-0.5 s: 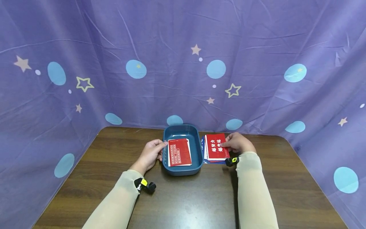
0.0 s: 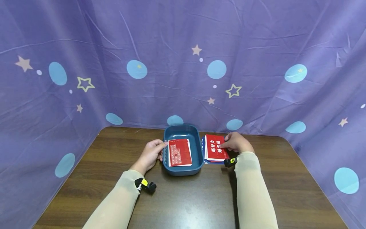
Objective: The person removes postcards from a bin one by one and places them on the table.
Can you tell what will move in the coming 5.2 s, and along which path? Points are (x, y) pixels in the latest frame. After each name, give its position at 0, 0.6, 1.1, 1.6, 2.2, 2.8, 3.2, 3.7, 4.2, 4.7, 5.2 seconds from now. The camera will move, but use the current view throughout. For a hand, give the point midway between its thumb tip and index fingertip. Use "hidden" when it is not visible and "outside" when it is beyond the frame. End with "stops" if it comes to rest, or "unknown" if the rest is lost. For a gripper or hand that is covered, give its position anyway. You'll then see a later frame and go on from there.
red postcard with boxed text: (180, 153) (180, 153) (180, 153) (180, 153) (180, 153) (181, 153) (180, 153) (184, 144) (194, 136) (213, 134) (217, 139)
right hand: (219, 145) (208, 129) (186, 132) (175, 143) (175, 146) (174, 144) (175, 142) (180, 135) (193, 129) (213, 130) (219, 136)

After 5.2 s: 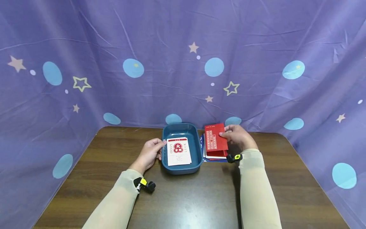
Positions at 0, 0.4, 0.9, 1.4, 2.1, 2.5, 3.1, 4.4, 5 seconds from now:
red postcard with boxed text: (216, 137) (216, 144) stops
white Good Luck postcard with red emblem: (178, 151) (178, 151) (178, 151) (178, 151) (178, 151) (178, 151) (178, 151) (182, 142) (198, 135)
right hand: (217, 134) (217, 142) (218, 143) (218, 137) (195, 132) (178, 132) (171, 142) (180, 134) (198, 130)

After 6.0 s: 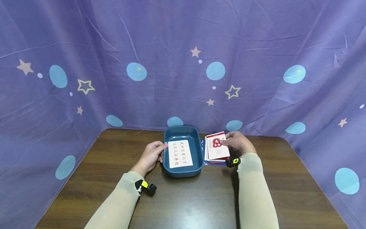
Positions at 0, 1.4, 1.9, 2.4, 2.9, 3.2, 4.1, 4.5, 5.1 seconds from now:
white postcard with orange handwriting: (180, 154) (180, 154) (180, 154) (180, 154) (179, 155) (180, 153) (187, 137) (205, 135) (217, 145)
right hand: (218, 142) (211, 131) (187, 134) (174, 145) (173, 144) (176, 143) (187, 131) (205, 130) (218, 141)

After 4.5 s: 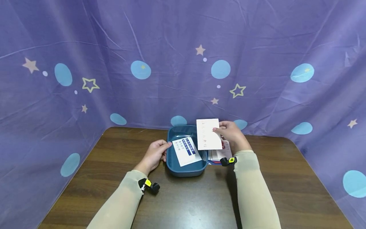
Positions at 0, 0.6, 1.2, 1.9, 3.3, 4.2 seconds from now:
white postcard with orange handwriting: (209, 134) (221, 144) (221, 148) stops
right hand: (209, 129) (222, 140) (223, 146) (223, 143) (178, 143) (183, 141)

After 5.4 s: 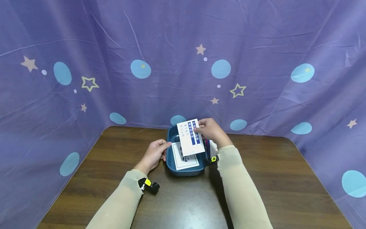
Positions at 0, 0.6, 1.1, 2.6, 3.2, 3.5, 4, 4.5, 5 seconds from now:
white postcard with blue text bars: (191, 137) (209, 133) (221, 135) (218, 150) stops
right hand: (190, 128) (208, 126) (222, 129) (221, 136) (198, 133) (188, 134) (178, 142) (177, 147) (183, 141)

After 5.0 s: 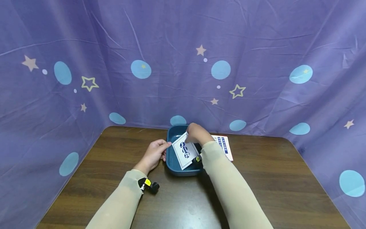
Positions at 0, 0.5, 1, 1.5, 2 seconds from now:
white bordered postcard with blue emblem: (185, 150) (197, 134) (220, 135) (220, 146) (220, 148)
right hand: (182, 142) (199, 127) (220, 127) (221, 139) (221, 143)

